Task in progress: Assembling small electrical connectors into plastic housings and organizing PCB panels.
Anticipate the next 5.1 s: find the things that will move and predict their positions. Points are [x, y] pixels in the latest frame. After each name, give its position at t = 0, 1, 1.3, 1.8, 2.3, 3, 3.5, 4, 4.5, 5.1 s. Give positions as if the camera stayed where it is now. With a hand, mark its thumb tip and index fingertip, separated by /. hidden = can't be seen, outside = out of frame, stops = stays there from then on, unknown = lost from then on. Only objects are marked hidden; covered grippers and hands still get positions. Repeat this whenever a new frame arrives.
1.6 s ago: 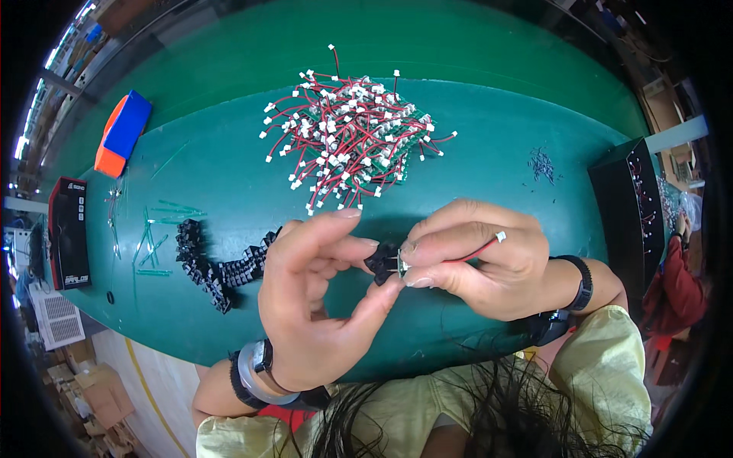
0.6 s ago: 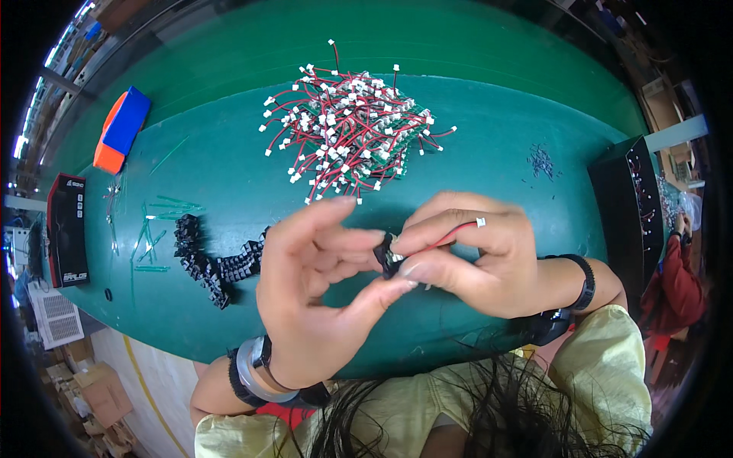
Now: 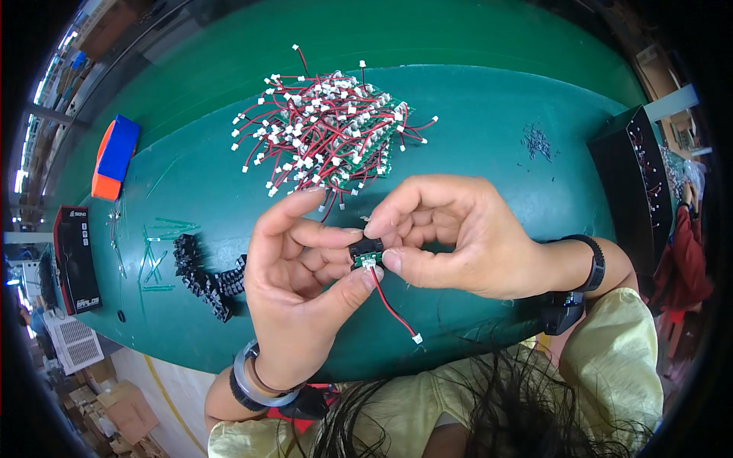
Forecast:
black plastic housing: [365, 247] [369, 252] [369, 250] [375, 262] [376, 262] hidden hidden hidden hidden hidden
small circuit board with red wire and white plug: [368, 262] [378, 257] [370, 244] [378, 254] [371, 252] hidden hidden hidden hidden hidden
left hand: [373, 276]/[312, 190] [375, 270]/[308, 175] [378, 273]/[359, 207] [391, 278]/[371, 233] [386, 275]/[366, 228] [400, 287]/[382, 248] [399, 289]/[387, 257] [408, 285]/[410, 255] [411, 270]/[363, 171] [381, 249]/[339, 178]
right hand: [392, 256]/[377, 234] [392, 256]/[386, 237] [400, 254]/[398, 233] [395, 257]/[399, 247] [407, 246]/[368, 195] [418, 316]/[400, 297] [674, 222]/[688, 210] [395, 152]/[365, 55] [368, 161]/[338, 78] [384, 162]/[342, 53]

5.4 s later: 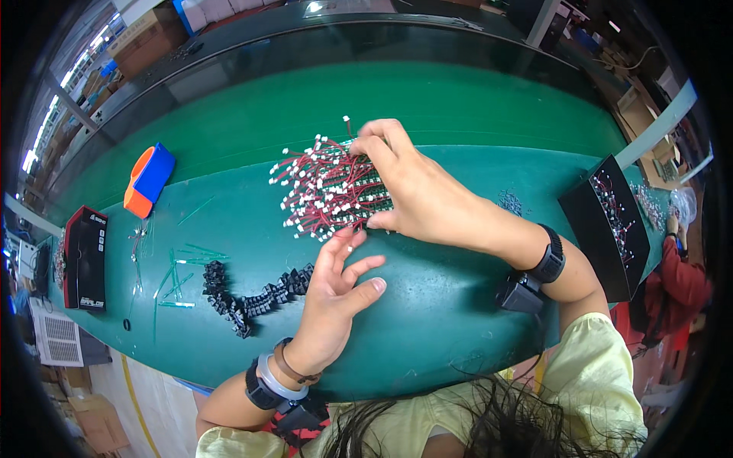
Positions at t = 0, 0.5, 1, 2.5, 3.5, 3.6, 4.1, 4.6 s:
green PCB panel with red wires: [341, 189] [340, 182] [349, 177] [358, 257] [388, 287] [387, 289] [378, 276] [377, 287]
stack of wired green PCB panels: [334, 195] hidden hidden [354, 193] stops
left hand: [379, 283]/[353, 225] [364, 267]/[327, 216] [349, 259]/[331, 230] [373, 269]/[365, 242] [366, 272]/[365, 259] [365, 269]/[366, 260] [357, 261]/[348, 242] [367, 282]/[369, 242]
right hand: [376, 214]/[362, 157] [370, 199]/[370, 156] [386, 191]/[390, 183] [384, 267]/[375, 234] [394, 271]/[384, 246] [395, 272]/[381, 245] [403, 263]/[386, 233] [412, 249]/[392, 239]

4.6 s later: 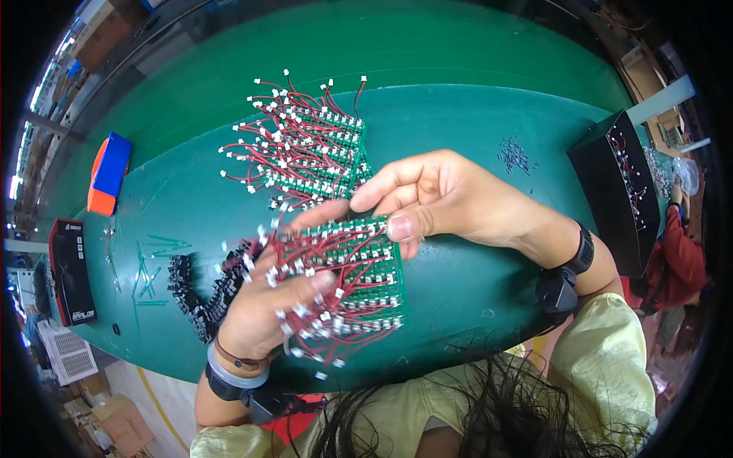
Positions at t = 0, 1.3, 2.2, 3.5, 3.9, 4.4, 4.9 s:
green PCB panel with red wires: [347, 277] [342, 275] [344, 295] [375, 289] [381, 247] [363, 227] [360, 223]
narrow green PCB strip with red wires: hidden hidden [322, 260] [297, 242] [246, 212] [252, 259] [327, 261]
left hand: [333, 273]/[337, 214] [329, 340]/[327, 225] [351, 268]/[342, 254] [316, 258]/[312, 205] [277, 231]/[238, 189] [281, 262]/[240, 232] [344, 276]/[269, 177]
right hand: [390, 226]/[364, 210] [392, 227]/[391, 221] [363, 252]/[362, 249] [397, 291]/[374, 253] [417, 302]/[417, 295] [397, 286]/[384, 272] [392, 293]/[388, 275]

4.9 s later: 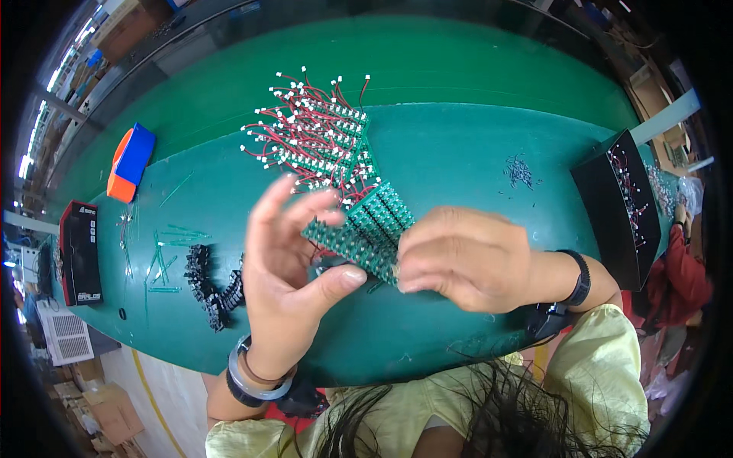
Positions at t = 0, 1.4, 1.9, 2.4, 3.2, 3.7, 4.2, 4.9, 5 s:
narrow green PCB strip with red wires: [350, 251] [410, 289] [406, 291] [401, 305] [396, 300] [398, 298] [395, 282] [388, 287] [388, 288]
left hand: [365, 265]/[302, 175] [423, 335]/[425, 260] [409, 303]/[415, 268] [378, 277]/[406, 282] [379, 278]/[390, 279] [389, 284]/[389, 284] [374, 265]/[396, 253] [377, 273]/[374, 281] [378, 274]/[375, 283]
right hand: [406, 283]/[404, 265] [507, 210]/[509, 190] [409, 257]/[407, 247] [455, 222]/[468, 212] [415, 277]/[410, 260] [410, 273]/[407, 260] [532, 182]/[530, 167] [404, 272]/[402, 259] [404, 273]/[403, 259]

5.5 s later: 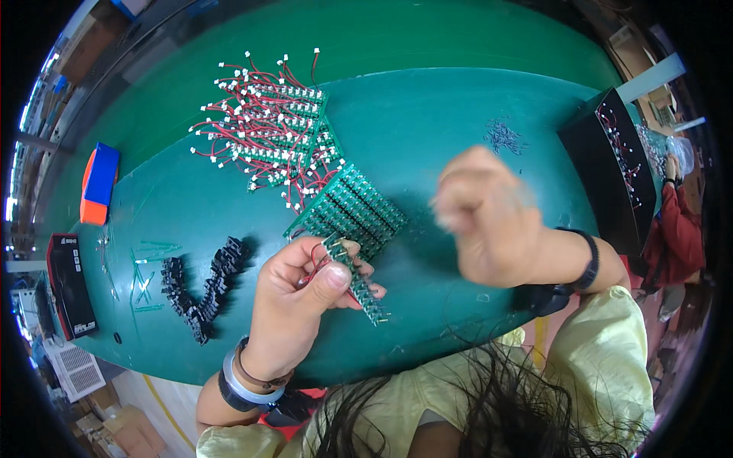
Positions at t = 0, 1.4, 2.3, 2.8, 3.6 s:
narrow green PCB strip with red wires: [354, 281] [360, 285] [366, 282] [368, 288] [375, 266]
left hand: [340, 262]/[349, 253] [345, 279]/[354, 256] [343, 259]/[358, 259] [338, 262]/[368, 257] [356, 279]/[365, 238]
right hand: [435, 209]/[440, 202] [462, 223]/[465, 206] [389, 279]/[372, 260] [381, 274]/[367, 258] [425, 242]/[424, 212]

